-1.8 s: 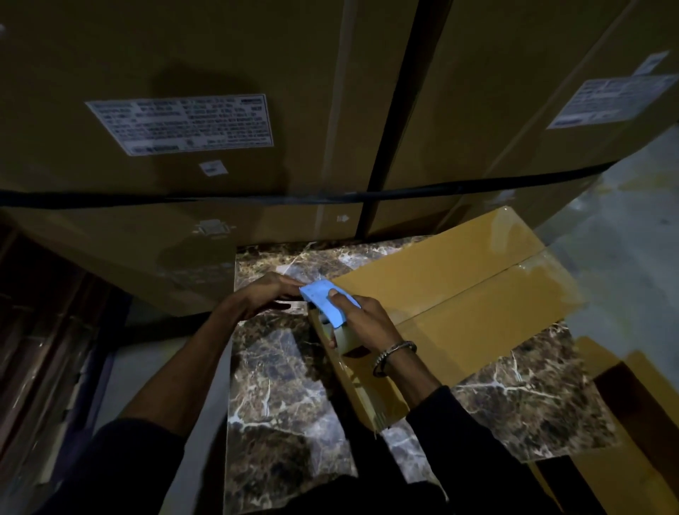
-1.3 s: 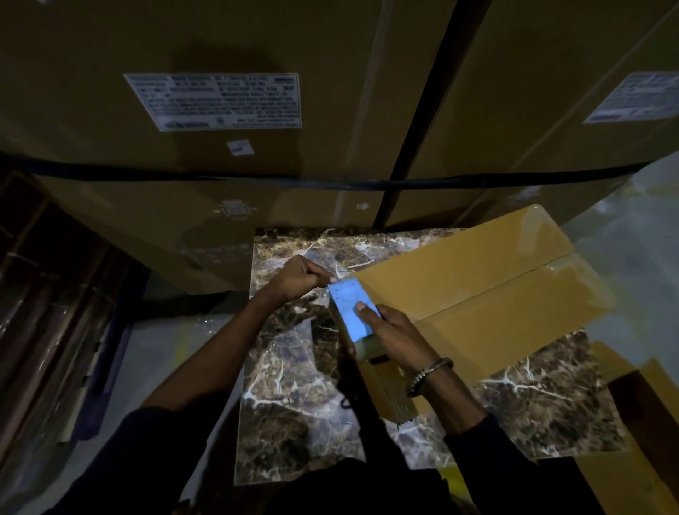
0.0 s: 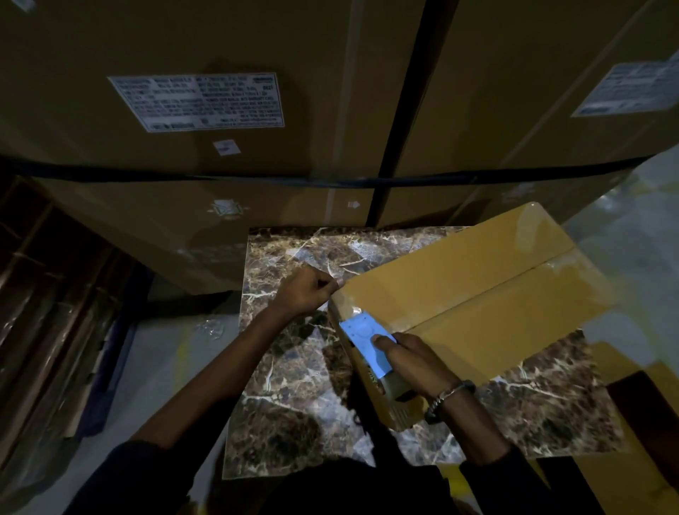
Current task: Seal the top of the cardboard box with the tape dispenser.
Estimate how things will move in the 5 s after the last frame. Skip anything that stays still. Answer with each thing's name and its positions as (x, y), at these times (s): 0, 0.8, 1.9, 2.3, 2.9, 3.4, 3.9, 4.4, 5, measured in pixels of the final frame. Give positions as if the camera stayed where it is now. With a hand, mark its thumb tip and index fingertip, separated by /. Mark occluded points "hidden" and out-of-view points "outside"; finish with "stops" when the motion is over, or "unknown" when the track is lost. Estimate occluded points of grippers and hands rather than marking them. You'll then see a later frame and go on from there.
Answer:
blue tape dispenser: (370, 345) (390, 388) (417, 448) (443, 506) outside (437, 492) (478, 448) (517, 417) (518, 420)
left hand: (343, 274)/(326, 298) (351, 287)/(342, 268) (418, 337)/(394, 299) (417, 338)/(394, 301) (444, 374)/(416, 331) (411, 359)/(404, 339) (407, 360)/(393, 333) (419, 425)/(401, 369) (408, 383)/(376, 363)
right hand: (374, 331)/(382, 357) (394, 372)/(398, 395) (425, 439)/(418, 451) (459, 504)/(439, 500) outside (442, 482)/(442, 501) (477, 449)/(475, 454) (500, 429)/(509, 435) (449, 359)/(457, 336)

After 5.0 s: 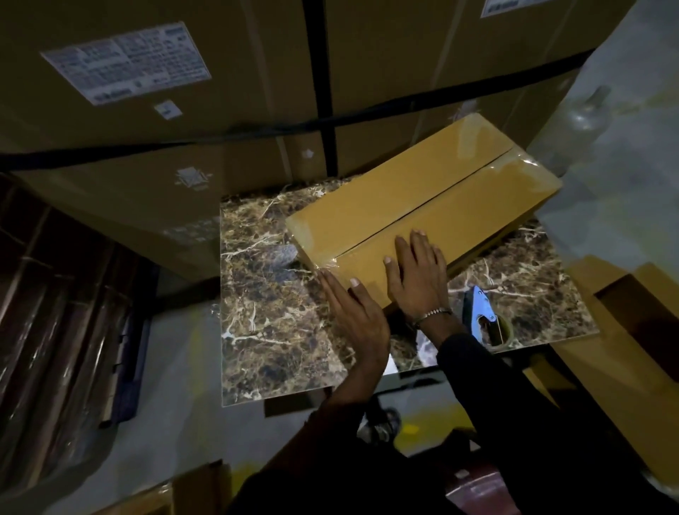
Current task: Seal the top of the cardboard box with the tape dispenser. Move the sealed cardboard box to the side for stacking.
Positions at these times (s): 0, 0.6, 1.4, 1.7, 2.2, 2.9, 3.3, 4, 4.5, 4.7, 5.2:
brown cardboard box: (424, 208) (424, 208) (424, 208) (424, 208) (424, 208) (419, 212) (340, 236) outside outside outside outside
left hand: (353, 280)/(325, 270) (318, 273)/(293, 267) (290, 206)/(265, 204) (292, 211)/(293, 212) (282, 231)/(311, 237) (334, 245)/(312, 249) (268, 299)/(251, 318) outside unknown
right hand: (392, 258)/(401, 240) (393, 258)/(401, 240) (346, 245)/(355, 220) (346, 246)/(355, 219) (354, 232)/(356, 215) (478, 147)/(511, 137) (388, 149)/(409, 130) outside outside outside outside

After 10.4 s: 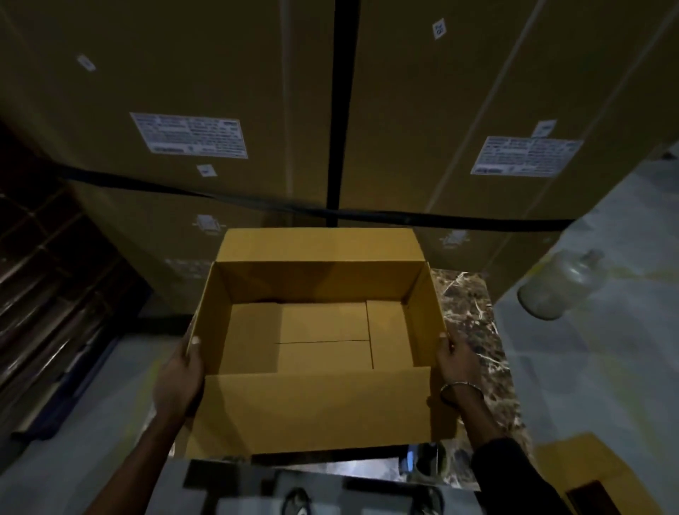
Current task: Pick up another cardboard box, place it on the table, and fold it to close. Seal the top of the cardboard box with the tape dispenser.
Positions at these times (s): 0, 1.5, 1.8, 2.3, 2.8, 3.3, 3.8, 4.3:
brown cardboard box: (320, 334) (321, 336) (319, 336) (318, 304) (321, 304) (323, 309) (321, 313) (310, 318)
left hand: (195, 336)/(193, 343) (232, 371)/(231, 360) (201, 357)/(217, 353) (257, 355)/(252, 326) (284, 357)/(272, 328) (293, 357)/(280, 326) (333, 342)/(296, 296) (351, 314)/(332, 288)
right hand: (444, 335)/(445, 327) (329, 438)/(350, 365) (359, 450)/(339, 382) (353, 326)/(347, 297) (395, 259)/(412, 250) (415, 265)/(426, 248) (403, 302)/(419, 263) (450, 384)/(451, 421)

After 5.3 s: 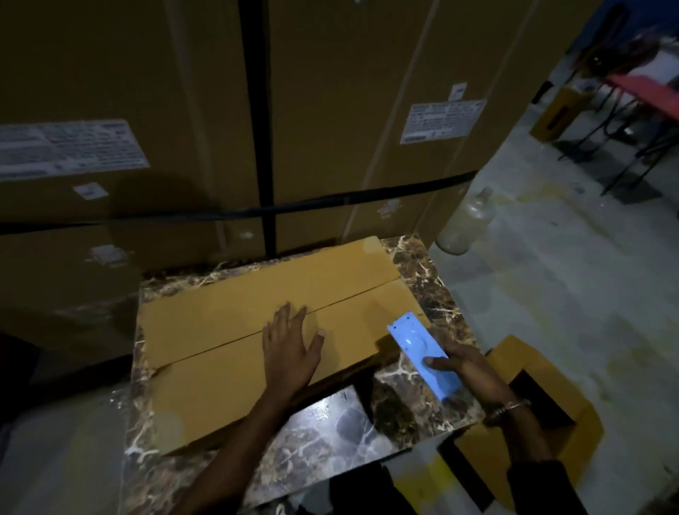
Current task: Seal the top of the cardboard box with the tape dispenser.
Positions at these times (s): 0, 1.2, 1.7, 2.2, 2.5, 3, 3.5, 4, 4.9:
blue tape dispenser: (424, 356) (246, 349) (204, 340) (189, 343) (200, 343) (189, 339) (194, 338) (190, 341) (189, 344)
brown cardboard box: (278, 331) (306, 317) stops
left hand: (320, 328)/(306, 311) (182, 343)/(204, 347) (153, 350)/(159, 355) (142, 357)/(148, 360) (139, 358)/(144, 365) (132, 355)/(135, 361) (134, 362)/(137, 373) (143, 357)/(153, 366) (152, 351)/(163, 356)
right hand: (423, 359)/(422, 358) (246, 348)/(232, 352) (184, 334)/(206, 339) (165, 336)/(186, 335) (191, 338)/(202, 339) (179, 332)/(198, 332) (178, 329)/(208, 328) (171, 333)/(202, 333) (170, 335)/(206, 329)

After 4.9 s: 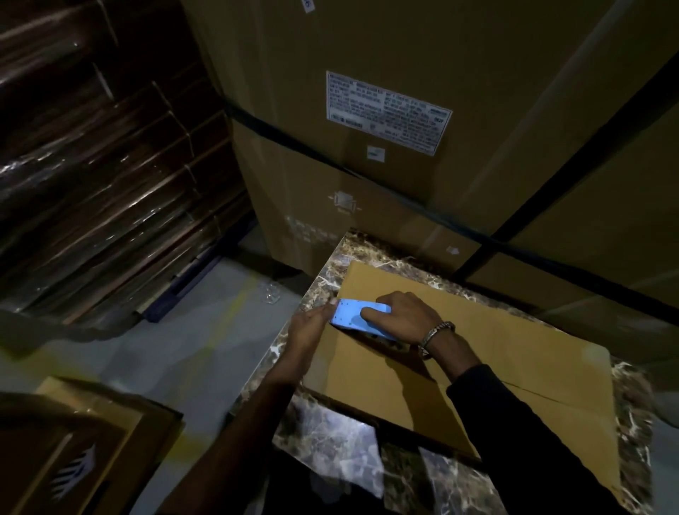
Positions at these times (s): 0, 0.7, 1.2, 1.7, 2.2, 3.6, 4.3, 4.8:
blue tape dispenser: (365, 320) (416, 344) (412, 347) (454, 360) (496, 378) (524, 389) (572, 405) (582, 409)
left hand: (338, 304)/(341, 313) (335, 298)/(332, 303) (371, 307)/(338, 306) (369, 309)/(335, 306) (367, 310)/(336, 307) (414, 345)/(359, 311) (524, 393)/(478, 349) (519, 378)/(467, 347)
right hand: (365, 308)/(390, 322) (409, 334)/(435, 348) (399, 335)/(422, 338) (441, 341)/(472, 358) (485, 362)/(504, 373) (514, 380)/(546, 397) (558, 396)/(583, 401) (568, 399)/(597, 402)

